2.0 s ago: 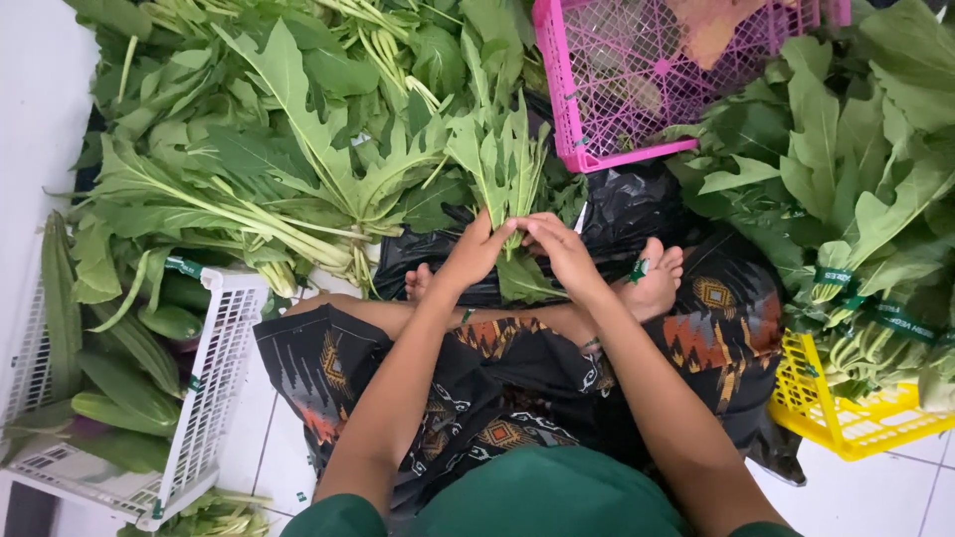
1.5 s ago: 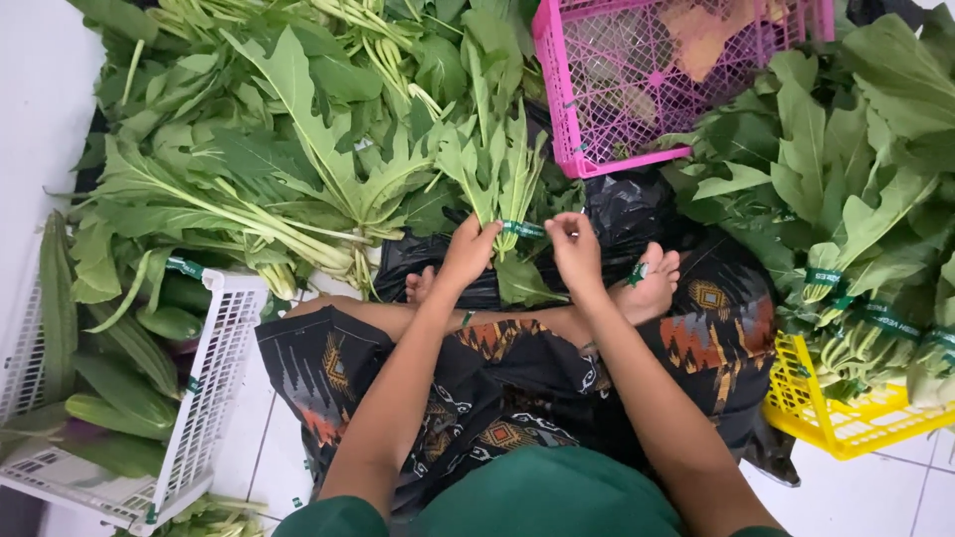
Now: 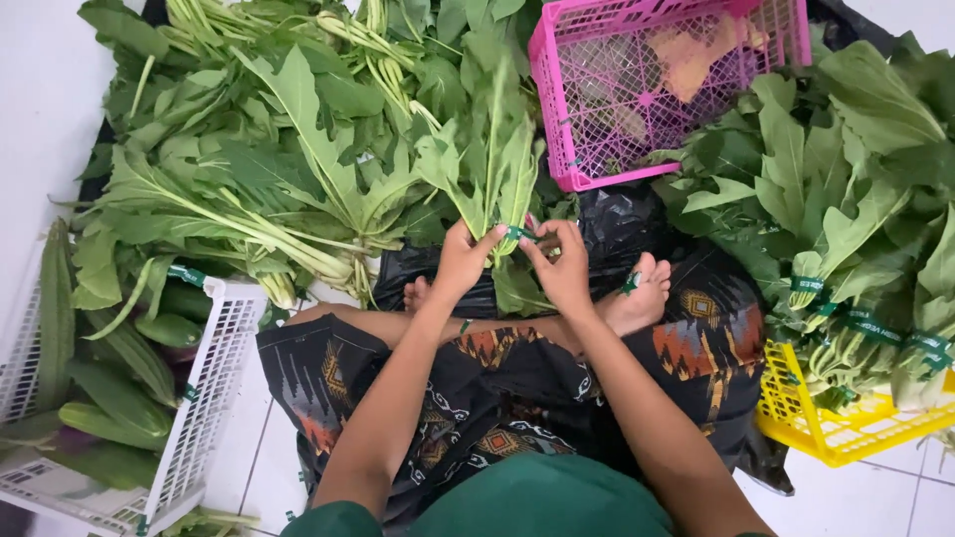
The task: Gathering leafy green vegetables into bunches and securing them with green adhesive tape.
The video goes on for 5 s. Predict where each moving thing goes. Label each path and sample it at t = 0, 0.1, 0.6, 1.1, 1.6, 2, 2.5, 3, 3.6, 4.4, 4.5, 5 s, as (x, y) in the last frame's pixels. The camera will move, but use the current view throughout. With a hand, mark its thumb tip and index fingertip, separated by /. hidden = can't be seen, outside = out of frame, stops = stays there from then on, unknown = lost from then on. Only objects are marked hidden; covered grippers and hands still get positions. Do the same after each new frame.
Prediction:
taped bunch of leafy greens: (489, 176) (491, 177) (502, 186) (505, 185) (508, 184) (506, 181) (510, 180) (511, 182) (525, 182) (515, 181) (514, 182) (502, 183)
roll of green tape: (522, 234) (522, 234) hidden hidden hidden hidden hidden (495, 235) (488, 233) (475, 227) (476, 229) (501, 239)
left hand: (498, 231)/(492, 214) (501, 234)/(496, 216) (517, 240)/(509, 226) (502, 236)/(507, 219) (500, 235)/(493, 226) (510, 238)/(505, 228) (513, 237)/(505, 242) (521, 225)/(480, 247) (505, 220)/(478, 243) (489, 220)/(472, 236) (490, 220)/(475, 233) (516, 238)/(517, 232)
right hand: (524, 240)/(541, 236) (529, 239)/(541, 239) (533, 238)/(530, 237) (529, 239)/(530, 238) (524, 245)/(530, 237) (515, 252)/(529, 242) (519, 245)/(533, 235) (526, 240)/(532, 235) (540, 232)/(546, 230) (525, 246)/(546, 217) (528, 243)/(553, 215) (511, 251)/(525, 236)

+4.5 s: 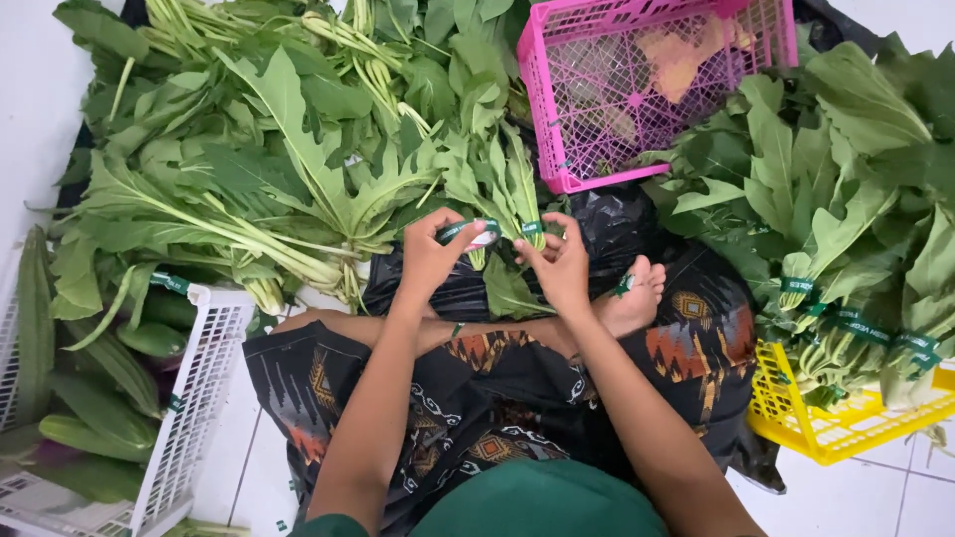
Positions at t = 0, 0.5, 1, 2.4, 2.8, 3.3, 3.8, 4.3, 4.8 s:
taped bunch of leafy greens: (504, 185) (492, 187) (493, 187) (496, 183) (489, 181) (479, 176) stops
roll of green tape: (467, 233) (492, 243) (523, 232) (534, 217) (540, 215) (534, 218) stops
left hand: (481, 224)/(467, 237) (508, 241)/(508, 235) (484, 218)/(501, 250) (505, 227)/(502, 222) (498, 226)/(496, 218) (502, 233)/(485, 219) (497, 231)/(479, 218) (495, 227)/(474, 214) (490, 219)/(474, 209)
right hand: (520, 246)/(544, 218) (502, 254)/(516, 239) (533, 235)/(526, 246) (548, 230)/(540, 263) (548, 237)/(544, 264) (549, 250)/(541, 251) (565, 269)/(576, 259) (564, 271)/(571, 269) (543, 307)/(547, 289)

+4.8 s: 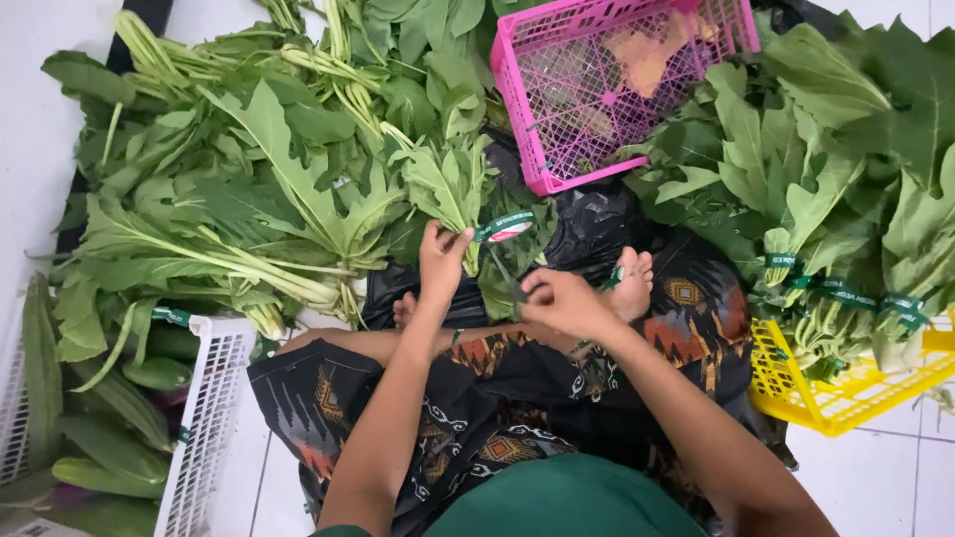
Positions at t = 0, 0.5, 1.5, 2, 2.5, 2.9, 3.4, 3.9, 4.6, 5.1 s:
taped bunch of leafy greens: (451, 191) (453, 192) (448, 192) (451, 196) (493, 217) (560, 244) (920, 224) (935, 218) (866, 236) (866, 236)
roll of green tape: (507, 227) (512, 223) (547, 251) stops
green-handled scissors: (506, 276) (504, 273) (506, 270) (534, 254) stops
left hand: (469, 231)/(453, 222) (468, 232)/(454, 223) (458, 233)/(448, 216) (476, 239)/(453, 217) (476, 244)/(499, 222) (582, 271)/(510, 224) (954, 212)/(932, 135) (919, 296)/outside (697, 242)/(703, 199) (482, 274)/(459, 283)
right hand: (527, 310)/(530, 293) (510, 287)/(508, 282) (514, 297)/(514, 280) (508, 279)/(507, 270) (531, 283)/(529, 261) (639, 350)/(641, 315) outside (893, 332)/(948, 305) (852, 337)/(855, 332) (523, 284)/(519, 258)

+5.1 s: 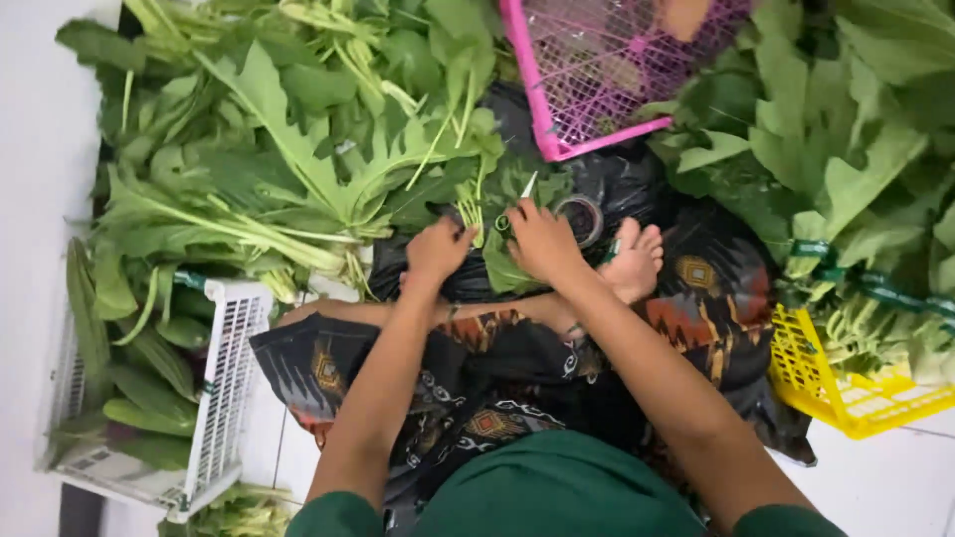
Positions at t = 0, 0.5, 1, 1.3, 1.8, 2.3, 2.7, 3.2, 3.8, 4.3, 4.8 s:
small bunch of light green stems and leaves: hidden hidden hidden hidden hidden (504, 196) (504, 196) (505, 195) (516, 170) (529, 173) (500, 195)
light green leafy sprig: (475, 179) (460, 177) (441, 168) (429, 146) (396, 162) (396, 162) hidden hidden hidden hidden hidden
dark green lobed leaf: (522, 186) (522, 186) (518, 186) (509, 186) (514, 188) (506, 191) (448, 126) (450, 158) (454, 158) (414, 151) (446, 155)
left hand: (476, 230)/(455, 238) (470, 225)/(457, 232) (453, 211)/(472, 210) (453, 212)/(468, 198) (457, 199)/(444, 185) (487, 208)/(488, 204) (460, 204)/(453, 189) (463, 222)/(456, 224) (454, 213)/(444, 229) (402, 197)/(412, 208) (462, 213)/(452, 206)
right hand: (515, 243)/(513, 215) (514, 250)/(510, 235) (510, 252)/(509, 241) (535, 218)/(527, 210) (532, 217)/(535, 213) (504, 233)/(519, 248) (543, 216)/(551, 225) (532, 239)/(540, 214) (532, 203)/(543, 192) (544, 208)/(551, 202) (528, 229)/(542, 205)

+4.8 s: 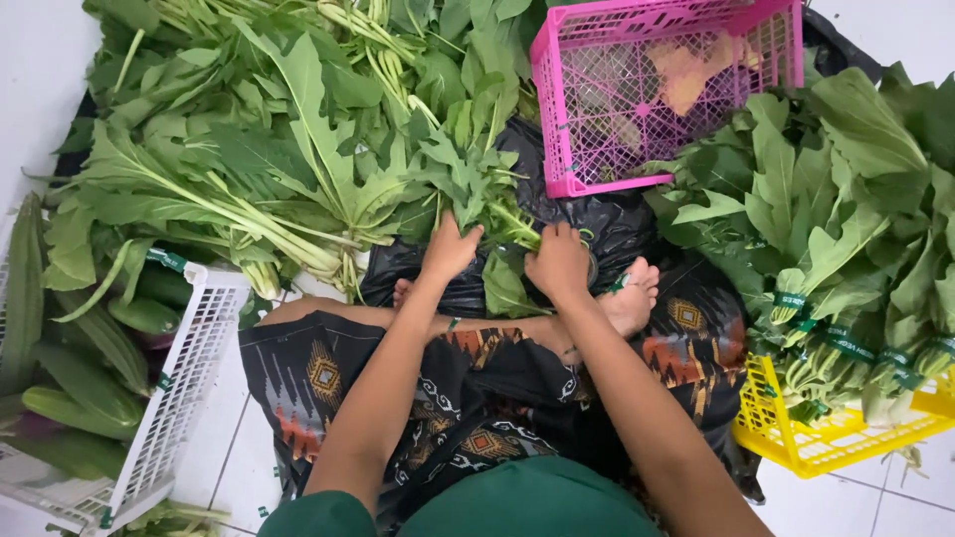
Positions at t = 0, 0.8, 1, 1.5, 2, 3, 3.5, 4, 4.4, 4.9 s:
small bunch of light green stems and leaves: (512, 221) (547, 214) (558, 214) (544, 214) (520, 219) (504, 173) (503, 196) (538, 205) (533, 205) (502, 214)
dark green lobed leaf: (463, 176) (476, 167) (476, 167) (476, 167) (476, 167) (469, 174) (475, 193) (401, 149) (390, 157) (390, 157)
broad green leaf: (506, 286) (508, 286) (486, 261) (446, 201) (446, 201) hidden hidden hidden hidden hidden
left hand: (478, 230)/(465, 223) (489, 273)/(482, 257) (483, 243)/(482, 234) (491, 219)/(499, 252) (488, 200)/(487, 182) (445, 182)/(440, 185) (464, 215)/(435, 188) (388, 159)/(379, 166) (461, 207)/(456, 216) (520, 241)/(512, 234)
right hand: (534, 255)/(549, 235) (548, 247)/(553, 232) (554, 241)/(559, 229) (535, 240)/(553, 216) (518, 244)/(534, 215) (507, 192)/(520, 161) (500, 233)/(520, 229) (528, 220)/(536, 237) (531, 221)/(531, 217) (500, 262)/(521, 209)

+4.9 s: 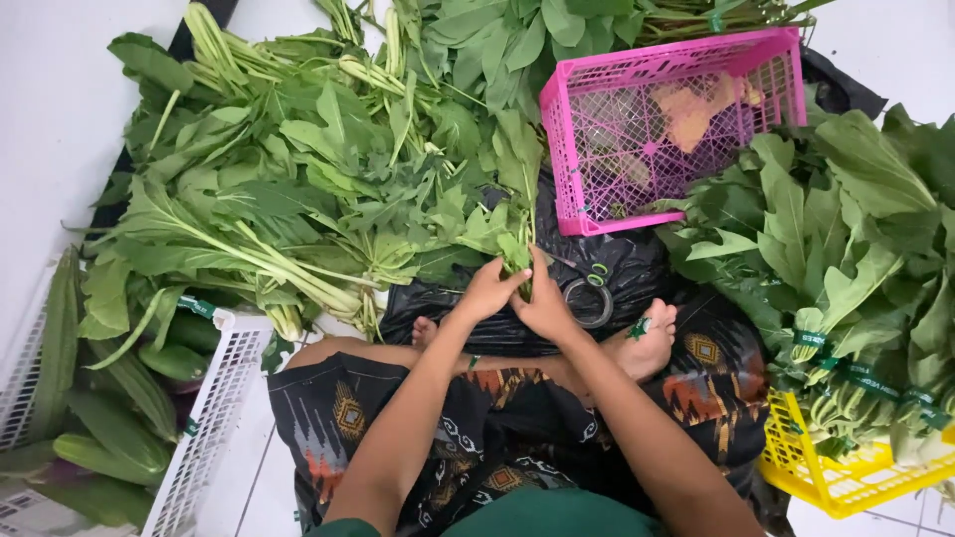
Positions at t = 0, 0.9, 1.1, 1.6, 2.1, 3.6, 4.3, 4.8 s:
small bunch of light green stems and leaves: (512, 251) (495, 243) (505, 241) (464, 241) (466, 223) (512, 248) (454, 208) (213, 244)
left hand: (530, 277)/(522, 269) (501, 232)/(492, 240) (529, 259)/(492, 241) (463, 232)/(461, 235) (475, 220)/(470, 226) (528, 262)/(522, 265) (442, 239)/(456, 250) (233, 242)/(248, 244)
right hand: (512, 298)/(530, 246) (513, 285)/(507, 268) (509, 282)/(511, 277) (528, 242)/(530, 236) (527, 231)/(536, 225) (562, 287)/(555, 297) (509, 241)/(495, 237) (381, 283)/(376, 253)

